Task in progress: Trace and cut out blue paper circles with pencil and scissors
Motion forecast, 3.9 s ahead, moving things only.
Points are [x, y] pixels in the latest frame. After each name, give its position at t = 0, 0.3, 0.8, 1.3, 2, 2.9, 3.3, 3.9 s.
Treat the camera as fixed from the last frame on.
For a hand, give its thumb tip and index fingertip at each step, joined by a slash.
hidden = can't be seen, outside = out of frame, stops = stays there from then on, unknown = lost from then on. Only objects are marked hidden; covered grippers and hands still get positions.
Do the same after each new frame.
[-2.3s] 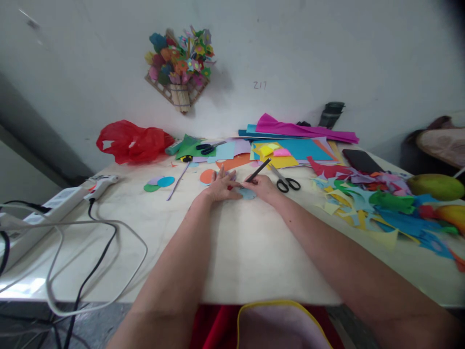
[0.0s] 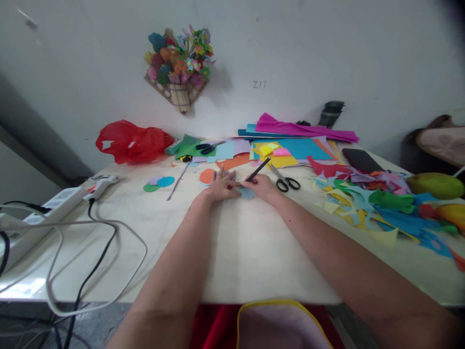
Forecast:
black pencil: [258, 171] [258, 170] [258, 170] [258, 169] [259, 169] [268, 166] [268, 166] [261, 170]
right hand: [242, 183]/[243, 183] [242, 183]/[243, 183] [242, 183]/[243, 184] [243, 182]/[243, 183] [244, 182]/[244, 183] [248, 175]/[249, 177] [249, 175]/[249, 179] [245, 181]/[246, 183]

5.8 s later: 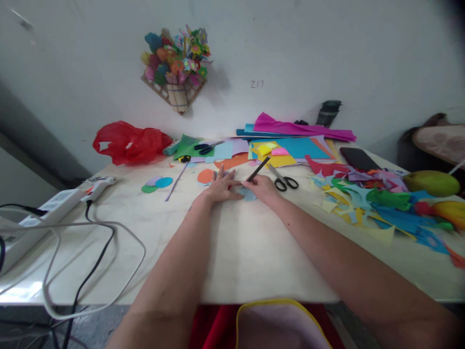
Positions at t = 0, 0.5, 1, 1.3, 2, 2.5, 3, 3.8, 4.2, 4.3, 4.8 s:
right hand: [242, 182]/[244, 184] [243, 182]/[244, 184] [244, 182]/[245, 184] [244, 182]/[245, 184] [250, 177]/[252, 180] [248, 176]/[250, 178] [247, 177]/[247, 179] [245, 180]/[246, 182] [243, 182]/[244, 183] stops

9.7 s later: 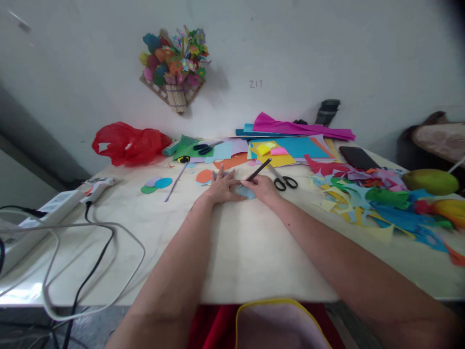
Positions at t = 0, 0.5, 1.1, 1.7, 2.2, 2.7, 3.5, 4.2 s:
black pencil: [259, 171] [258, 171] [258, 170] [258, 170] [258, 170] [258, 170] [259, 170] [268, 168]

